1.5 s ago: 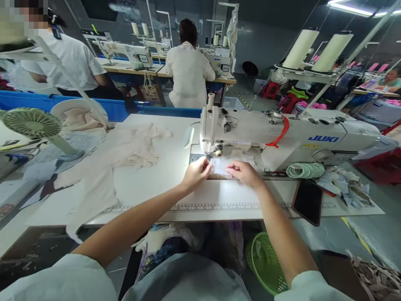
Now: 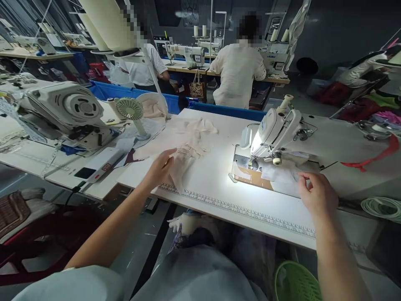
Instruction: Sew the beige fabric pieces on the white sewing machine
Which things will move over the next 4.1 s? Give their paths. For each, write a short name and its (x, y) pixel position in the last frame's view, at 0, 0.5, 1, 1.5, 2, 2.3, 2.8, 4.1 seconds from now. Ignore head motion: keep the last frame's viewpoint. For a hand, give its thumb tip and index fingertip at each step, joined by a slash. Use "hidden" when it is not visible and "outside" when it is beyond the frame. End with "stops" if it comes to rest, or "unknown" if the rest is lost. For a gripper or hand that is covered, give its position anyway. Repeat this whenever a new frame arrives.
beige fabric piece: (175, 170) (173, 168) (181, 149) (188, 134) (184, 144) (191, 156) (217, 162) (229, 170)
left hand: (173, 157)/(178, 151) (178, 181)/(184, 182) unknown
right hand: (300, 177)/(297, 176) (295, 177)/(291, 175) (291, 177)/(287, 175) (289, 178)/(284, 177) (288, 179)/(282, 177) (280, 180)/(274, 178) (246, 185)/(244, 179) (250, 177)/(246, 175)

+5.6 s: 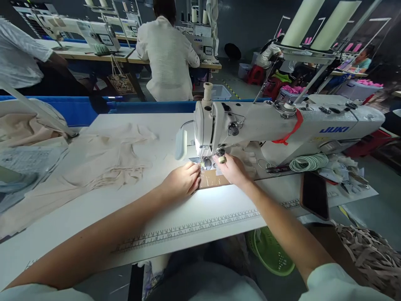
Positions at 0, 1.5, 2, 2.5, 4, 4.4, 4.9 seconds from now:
beige fabric piece: hidden hidden hidden (129, 213) (115, 207) (142, 207) (170, 196)

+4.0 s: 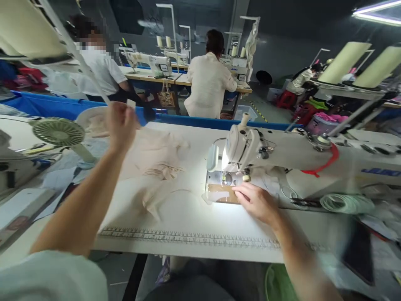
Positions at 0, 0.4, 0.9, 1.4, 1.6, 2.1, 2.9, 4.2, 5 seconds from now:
beige fabric piece: (149, 199) (168, 205) (192, 202) (191, 200) (192, 201) (156, 195) (154, 197) (157, 195) outside
left hand: (135, 107)/(140, 113) (191, 183)/(188, 189) (219, 187)/(215, 189) (220, 188)/(214, 189) (219, 188)/(214, 189) (217, 192)/(221, 195) (220, 194)/(219, 194) (220, 187)/(221, 188) (125, 276)/(112, 284)
right hand: (238, 191)/(231, 192) (227, 202)/(225, 200) (222, 199)/(222, 196) (230, 195)/(229, 196) (228, 196)/(224, 194) (226, 198)/(224, 198) (240, 188)/(232, 186) (242, 177)/(243, 186) outside

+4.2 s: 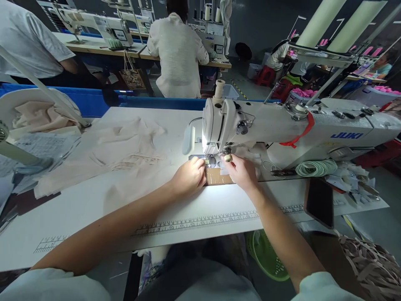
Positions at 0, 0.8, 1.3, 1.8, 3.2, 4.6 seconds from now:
beige fabric piece: (132, 191) outside hidden hidden hidden hidden
beige fabric piece: hidden hidden hidden hidden (145, 172) (154, 174)
left hand: (203, 171)/(204, 171) (102, 282)/(91, 292) (154, 251)/(142, 258) (157, 271)/(169, 250) (170, 164)/(170, 163) (198, 173)/(194, 177)
right hand: (224, 158)/(226, 166) (191, 282)/(193, 288) (202, 233)/(205, 237) (246, 175)/(243, 176) (245, 164)/(241, 162) (201, 185)/(203, 182)

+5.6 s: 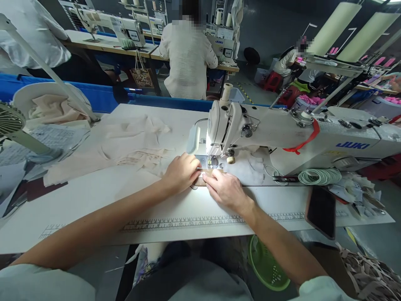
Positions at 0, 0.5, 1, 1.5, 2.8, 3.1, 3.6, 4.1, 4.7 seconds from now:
beige fabric piece: (157, 170) (175, 183) (178, 178) (178, 177) hidden hidden hidden hidden hidden
beige fabric piece: hidden hidden hidden hidden (185, 191) (149, 197) (137, 185) (133, 181) (145, 199)
left hand: (197, 170)/(197, 174) (199, 182)/(206, 177) (202, 174)/(210, 168) (202, 174)/(208, 172) unknown
right hand: (207, 182)/(205, 181) (210, 178)/(206, 175) (223, 167)/(219, 169) (221, 159)/(221, 166) (193, 182)/(192, 171) (205, 178)/(202, 182) (213, 173)/(209, 174) (193, 180)/(197, 173) (217, 171)/(212, 174)

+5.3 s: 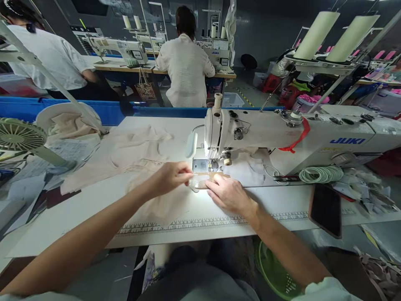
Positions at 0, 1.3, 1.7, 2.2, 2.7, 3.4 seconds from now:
beige fabric piece: (157, 196) (156, 192) (147, 185) stops
left hand: (192, 175)/(187, 180) (201, 174)/(201, 176) (203, 188)/(209, 184) (206, 178)/(209, 177) (208, 177)/(209, 178) (206, 174)/(209, 176)
right hand: (208, 189)/(209, 189) (213, 185)/(209, 184) (212, 186)/(208, 184) (227, 171)/(221, 170) (224, 165)/(223, 171) (222, 161)/(223, 170)

